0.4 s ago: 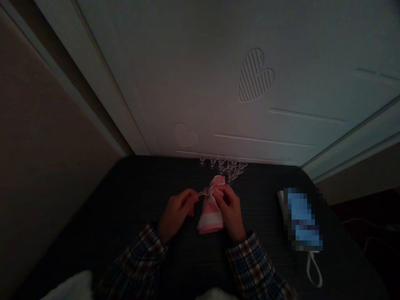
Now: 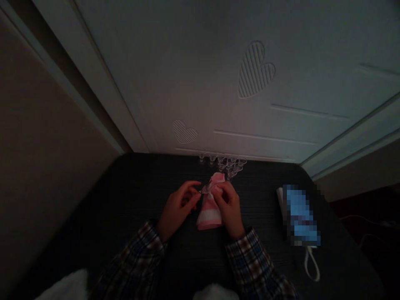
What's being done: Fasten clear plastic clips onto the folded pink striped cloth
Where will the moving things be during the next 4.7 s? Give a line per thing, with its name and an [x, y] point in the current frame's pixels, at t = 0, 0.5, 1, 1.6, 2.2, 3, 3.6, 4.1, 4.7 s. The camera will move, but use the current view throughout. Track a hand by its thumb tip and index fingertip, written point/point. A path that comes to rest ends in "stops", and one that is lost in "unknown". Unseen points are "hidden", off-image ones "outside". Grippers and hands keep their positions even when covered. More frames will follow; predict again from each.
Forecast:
left hand: [200, 196]/[201, 186] [198, 195]/[202, 190] [202, 201]/[203, 189] [198, 194]/[201, 188] [196, 194]/[196, 195] [204, 204]/[200, 203] [200, 195]/[199, 187] [198, 196]/[196, 196] [199, 194]/[199, 194]

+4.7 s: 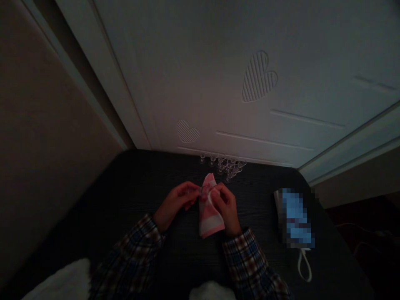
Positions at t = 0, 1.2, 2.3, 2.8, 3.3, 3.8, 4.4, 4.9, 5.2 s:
pink and white striped cloth: [209, 208] [208, 204] [209, 205] [207, 205] [208, 205] [207, 205] [207, 204] [213, 202] [216, 201]
clear plastic clip: [202, 192] [199, 189] [198, 192] [196, 189] [195, 189] [194, 189] [194, 188] [199, 185] [199, 185]
left hand: [200, 192]/[200, 191] [198, 193]/[197, 190] [199, 197]/[201, 189] [197, 192]/[199, 188] [199, 192]/[197, 188] [199, 193]/[195, 188] [198, 193]/[199, 185] [197, 190]/[198, 184] [194, 187]/[195, 182]
right hand: [214, 193]/[213, 196] [205, 198]/[202, 190] [210, 193]/[210, 182] [206, 196]/[205, 185] [208, 195]/[205, 186] [208, 195]/[204, 186] [207, 194]/[205, 183] [214, 190]/[214, 180] [219, 189]/[218, 181]

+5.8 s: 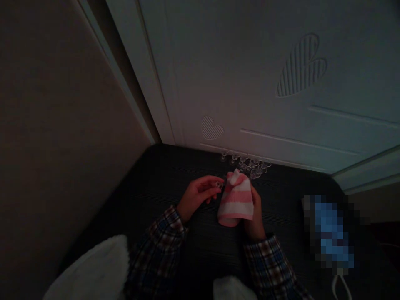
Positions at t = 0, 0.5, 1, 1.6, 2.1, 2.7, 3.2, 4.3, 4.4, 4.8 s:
pink and white striped cloth: [236, 199] [226, 202] [226, 203] [228, 204] [238, 201] [233, 202] [233, 200] [234, 200] [230, 202] [224, 202]
clear plastic clip: [220, 183] [222, 186] [224, 188] [222, 186] [227, 188] [222, 190] [224, 193] [221, 190] [219, 188] [224, 188]
left hand: [221, 190]/[223, 182] [222, 192]/[226, 184] [225, 195]/[230, 187] [219, 191]/[217, 178] [222, 193]/[217, 181] [226, 198]/[221, 185] [227, 201]/[230, 194] [227, 199]/[227, 186] [225, 195]/[225, 185] [229, 201]/[229, 180]
right hand: [238, 191]/[238, 179] [233, 190]/[229, 187] [231, 192]/[230, 194] [237, 192]/[234, 185] [250, 188]/[242, 182] [236, 191]/[233, 188] [241, 188]/[233, 191] [238, 190]/[231, 187] [232, 193]/[228, 188] [228, 196]/[222, 195]

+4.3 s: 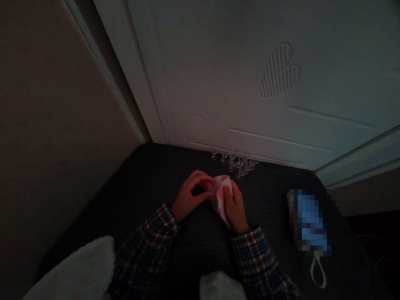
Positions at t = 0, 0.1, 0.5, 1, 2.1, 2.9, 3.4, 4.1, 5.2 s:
pink and white striped cloth: [222, 196] [219, 198] [213, 198] [212, 200] [213, 207] [217, 198] [223, 195] [223, 199] [223, 201]
left hand: [215, 194]/[216, 182] [213, 191]/[214, 181] [217, 197]/[218, 177] [211, 188]/[212, 185] [214, 192]/[213, 181] [204, 179]/[207, 177] [213, 189]/[213, 180] [213, 189]/[212, 177] [215, 195]/[220, 184]
right hand: [226, 186]/[220, 183] [221, 189]/[217, 185] [217, 193]/[211, 192] [218, 190]/[216, 182] [219, 190]/[217, 175] [225, 187]/[221, 190] [231, 185]/[225, 183] [233, 184]/[229, 184] [229, 185]/[227, 182]

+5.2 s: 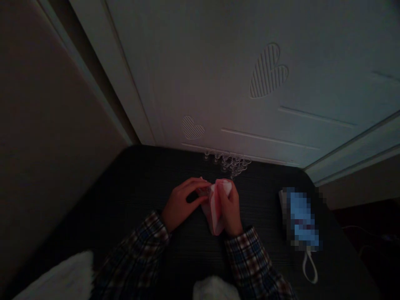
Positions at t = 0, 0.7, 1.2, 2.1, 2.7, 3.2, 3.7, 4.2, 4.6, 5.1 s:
pink and white striped cloth: [215, 203] [217, 204] [218, 201] [217, 202] [220, 202] [218, 196] [216, 190] [214, 196] [209, 199] [214, 196]
clear plastic clip: [206, 191] hidden hidden hidden hidden hidden [202, 185] [199, 180] [200, 181] [200, 177]
left hand: [207, 197]/[212, 186] [210, 200]/[213, 187] [210, 200]/[212, 183] [207, 195]/[211, 185] [213, 203]/[213, 188] [210, 198]/[211, 191] [201, 185]/[203, 180] [193, 179]/[195, 171] [197, 181]/[198, 174] [194, 180]/[195, 172]
right hand: [221, 186]/[220, 183] [220, 190]/[225, 182] [221, 190]/[232, 173] [215, 189]/[217, 178] [225, 186]/[217, 186] unknown

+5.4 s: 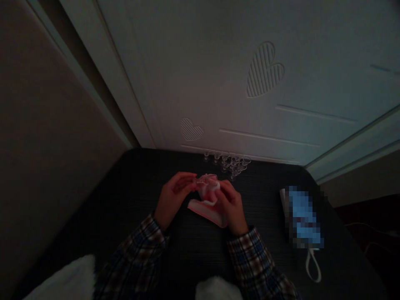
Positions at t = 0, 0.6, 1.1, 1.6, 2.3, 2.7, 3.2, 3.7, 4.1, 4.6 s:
clear plastic clip: [199, 182] [203, 188] [205, 188] [204, 186] [203, 186] [202, 185] [205, 186] [206, 187] [206, 188] [204, 192]
left hand: [197, 183]/[195, 177] [201, 187]/[201, 183] [205, 193]/[206, 182] [199, 188]/[204, 188] [199, 189]/[202, 186] [196, 186]/[202, 183] [201, 192]/[203, 183] [199, 188]/[204, 185] [202, 194]/[204, 183] [199, 194]/[207, 189]
right hand: [218, 190]/[212, 182] [217, 191]/[216, 191] [221, 188]/[220, 195] [217, 191]/[217, 196] [218, 191]/[215, 194] [217, 193]/[212, 192] [222, 192]/[218, 190] [220, 194]/[216, 191] [222, 195]/[219, 193] [226, 204]/[220, 199]

